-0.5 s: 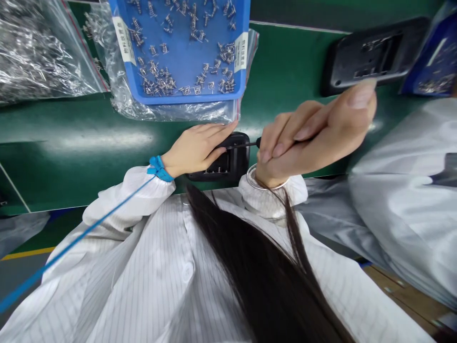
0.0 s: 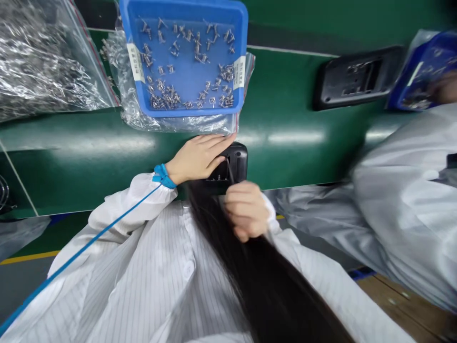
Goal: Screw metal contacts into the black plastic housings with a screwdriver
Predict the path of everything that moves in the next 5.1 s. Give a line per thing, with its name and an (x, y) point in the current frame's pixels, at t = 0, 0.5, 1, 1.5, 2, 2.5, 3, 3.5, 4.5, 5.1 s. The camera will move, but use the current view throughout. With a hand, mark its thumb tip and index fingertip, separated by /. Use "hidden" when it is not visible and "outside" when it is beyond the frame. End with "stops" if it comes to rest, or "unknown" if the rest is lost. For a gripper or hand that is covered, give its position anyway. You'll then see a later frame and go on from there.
black-handled screwdriver: (262, 160) (268, 164) (260, 154) (263, 149) (262, 150) hidden hidden hidden (264, 173) (239, 156)
black plastic housing: (219, 165) (210, 171) outside hidden hidden hidden hidden hidden hidden hidden
black plastic housing: (358, 78) (358, 78) (358, 78) (358, 78) (358, 78) (371, 64) (239, 165) (215, 166) stops
small metal spring contact: hidden hidden hidden hidden (194, 60) (223, 90) (231, 166) (219, 160) hidden hidden
left hand: (224, 158)/(235, 137) (210, 199)/(218, 185) unknown

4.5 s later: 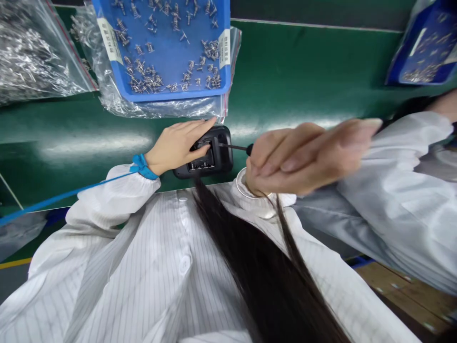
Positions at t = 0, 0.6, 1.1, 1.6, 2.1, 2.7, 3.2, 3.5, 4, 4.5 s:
black-handled screwdriver: (248, 150) (216, 130) (211, 122) (207, 153) (205, 172) (256, 139) (258, 136) (250, 135) stops
black plastic housing: (204, 152) (203, 154) (203, 151) (197, 154) (205, 158) (200, 184) hidden hidden hidden hidden
left hand: (207, 146)/(215, 119) (205, 146)/(216, 120) (206, 146)/(216, 120) (207, 146)/(216, 124) (204, 146)/(212, 117) (179, 194)/(186, 176) outside (61, 47)/(50, 27) (65, 40)/(63, 39) (61, 51)/(53, 35)
right hand: (273, 136)/(210, 151) (303, 39)/(228, 81) (269, 51)/(229, 89) unknown

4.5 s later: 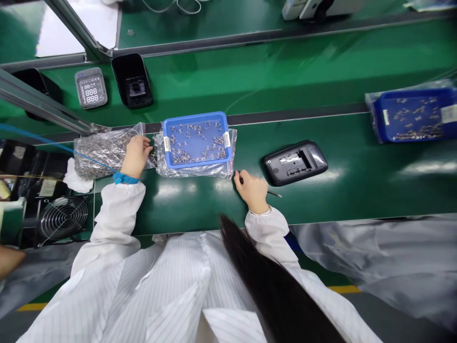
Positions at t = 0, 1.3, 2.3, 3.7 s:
black-handled screwdriver: (258, 188) (233, 194) hidden hidden
black plastic housing: (294, 163) (294, 163) (245, 194) (216, 198)
small metal spring contact: hidden (155, 131) (216, 199) hidden
left hand: (151, 148)/(150, 143) (155, 132)/(155, 130) (220, 202)/(211, 199) (216, 193)/(221, 178)
right hand: (237, 173)/(242, 181) (208, 183)/(210, 182) (228, 210)/(228, 197) (206, 222)/(202, 212)

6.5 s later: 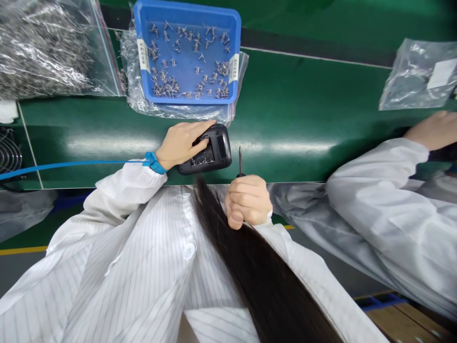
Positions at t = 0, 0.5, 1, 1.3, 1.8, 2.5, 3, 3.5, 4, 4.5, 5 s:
black-handled screwdriver: hidden hidden (255, 150) (254, 148) (254, 142) (253, 144) (253, 143) (254, 142) (213, 94) (221, 96) (217, 104)
black plastic housing: (204, 151) (206, 150) (189, 150) hidden hidden hidden hidden hidden hidden hidden hidden
small metal spring contact: hidden hidden hidden hidden hidden hidden hidden outside (193, 71) (197, 76) (198, 85)
left hand: (207, 141)/(214, 121) (207, 172)/(211, 139) (173, 168)/(173, 154) outside (110, 28)/(103, 22) (102, 23)/(101, 6) (101, 47)/(99, 45) outside (191, 65)/(192, 66) (193, 86)/(193, 74) (201, 88)/(193, 91)

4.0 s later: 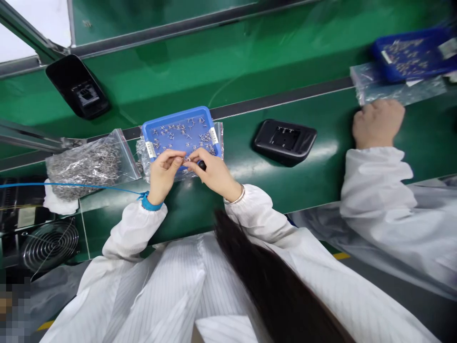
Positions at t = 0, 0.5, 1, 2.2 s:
black plastic housing: (284, 142) (284, 142) (284, 142) (281, 154)
small metal spring contact: (186, 158) (189, 161) (191, 167) (210, 195)
left hand: (183, 157)/(185, 154) (187, 167)/(186, 160) (192, 171)/(189, 169) (209, 196)/(207, 195)
right hand: (184, 163)/(186, 160) (193, 161)/(192, 159) (192, 168)/(193, 163) (268, 169)/(270, 158)

